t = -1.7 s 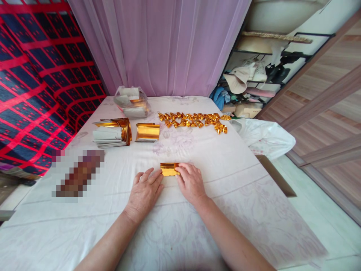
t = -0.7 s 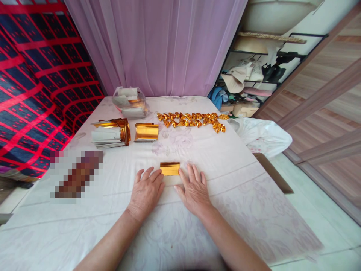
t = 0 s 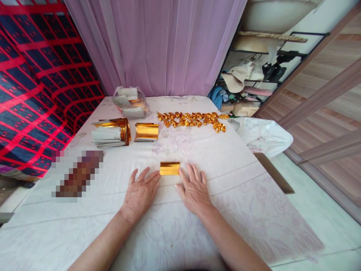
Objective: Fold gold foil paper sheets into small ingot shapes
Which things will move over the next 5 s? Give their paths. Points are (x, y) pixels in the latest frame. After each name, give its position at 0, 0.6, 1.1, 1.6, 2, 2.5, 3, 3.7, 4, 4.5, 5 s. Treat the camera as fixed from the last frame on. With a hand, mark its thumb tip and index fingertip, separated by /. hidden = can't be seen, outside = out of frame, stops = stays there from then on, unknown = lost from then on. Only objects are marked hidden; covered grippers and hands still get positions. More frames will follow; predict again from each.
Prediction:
left hand: (157, 183)/(163, 177) (164, 172)/(161, 165) (163, 174)/(162, 170) (160, 176)/(161, 175) (162, 171)/(162, 171) (161, 171)/(159, 159) (160, 174)/(160, 161) (168, 179)/(170, 176) (167, 180)/(171, 176) (167, 182)/(171, 176) (168, 184)/(171, 176)

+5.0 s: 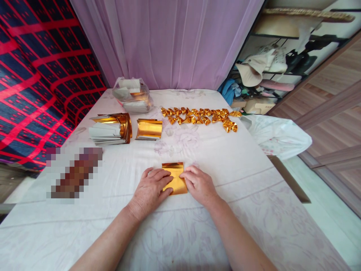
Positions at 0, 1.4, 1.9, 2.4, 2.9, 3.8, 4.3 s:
gold foil paper sheet: (175, 178) (174, 173) stops
left hand: (171, 188)/(174, 180) (171, 188)/(172, 166) (171, 190)/(175, 176) (179, 197)/(181, 179) stops
right hand: (187, 177)/(179, 178) (183, 177)/(183, 181) (183, 175)/(183, 178) (183, 174)/(184, 178) (183, 174)/(184, 178) (183, 174)/(184, 178) (184, 174)/(184, 172)

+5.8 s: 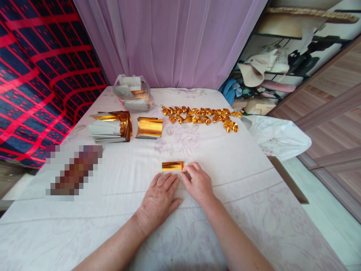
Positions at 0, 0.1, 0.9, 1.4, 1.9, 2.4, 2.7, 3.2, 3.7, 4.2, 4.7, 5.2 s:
left hand: (181, 198)/(180, 179) (181, 198)/(180, 180) (181, 198)/(180, 180) (180, 197)/(180, 181) (172, 197)/(172, 183) (167, 198)/(167, 184) (165, 197)/(165, 185) (166, 196)/(165, 186) (168, 197)/(168, 183) (176, 198)/(176, 179) (164, 193)/(165, 184) (163, 188)/(164, 184)
right hand: (183, 173)/(182, 173) (182, 176)/(182, 173) (185, 178)/(182, 176) (183, 177)/(182, 176) (184, 178)/(182, 176) (184, 177)/(182, 176) (184, 178)/(182, 176) (175, 178)/(181, 176) (185, 178)/(183, 178) (180, 177)/(182, 178) (186, 178)/(184, 178) (183, 176)/(181, 170)

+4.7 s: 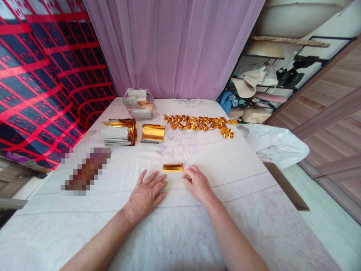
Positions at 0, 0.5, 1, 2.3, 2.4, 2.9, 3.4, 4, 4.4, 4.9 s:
gold foil paper sheet: (173, 170) (173, 170) (173, 170) (176, 176) (177, 173) (176, 174) (172, 169) (172, 176) (174, 179) (175, 175)
left hand: (165, 193)/(166, 185) (164, 188)/(166, 184) (165, 183)/(166, 175) (163, 183)/(168, 184) (164, 184)/(169, 183) (174, 187)/(175, 178) (177, 188)/(176, 177) (166, 179)/(169, 178) (165, 178)/(163, 165) (177, 194)/(179, 183)
right hand: (186, 180)/(184, 179) (183, 178)/(182, 172) (182, 177)/(181, 171) (186, 179)/(184, 178) (186, 177)/(184, 175) (186, 175)/(188, 161) (178, 180)/(175, 169) (186, 174)/(184, 168) (184, 175)/(184, 179) (185, 175)/(186, 181)

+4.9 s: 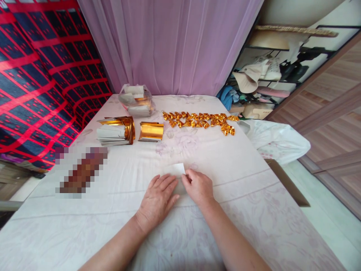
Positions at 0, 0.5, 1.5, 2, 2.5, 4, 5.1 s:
left hand: (177, 195)/(179, 183) (179, 199)/(180, 183) (176, 200)/(176, 188) (175, 192)/(176, 188) (174, 188)/(175, 187) (168, 182)/(172, 177) (181, 203)/(180, 185)
right hand: (185, 174)/(186, 180) (185, 174)/(183, 176) (192, 188)/(182, 184) (194, 189)/(182, 184) (190, 192)/(180, 186) (185, 177)/(187, 183) (185, 177)/(187, 182)

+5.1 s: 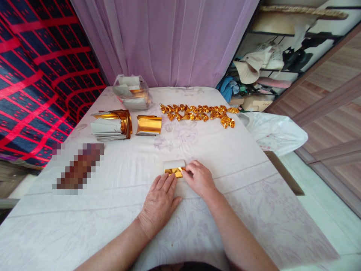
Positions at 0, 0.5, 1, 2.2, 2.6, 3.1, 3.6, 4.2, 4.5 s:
left hand: (180, 195)/(179, 178) (180, 195)/(178, 179) (181, 194)/(178, 178) (181, 195)/(178, 178) (181, 194)/(179, 177) (180, 193)/(179, 178) (174, 194)/(174, 180) (168, 194)/(169, 180) (167, 193)/(168, 180)
right hand: (184, 170)/(186, 175) (184, 170)/(185, 175) (183, 170)/(185, 172) (189, 175)/(184, 173) (189, 169)/(185, 168) (183, 173)/(179, 176) (184, 174)/(179, 176) (175, 175)/(179, 175) (176, 175)/(180, 175)

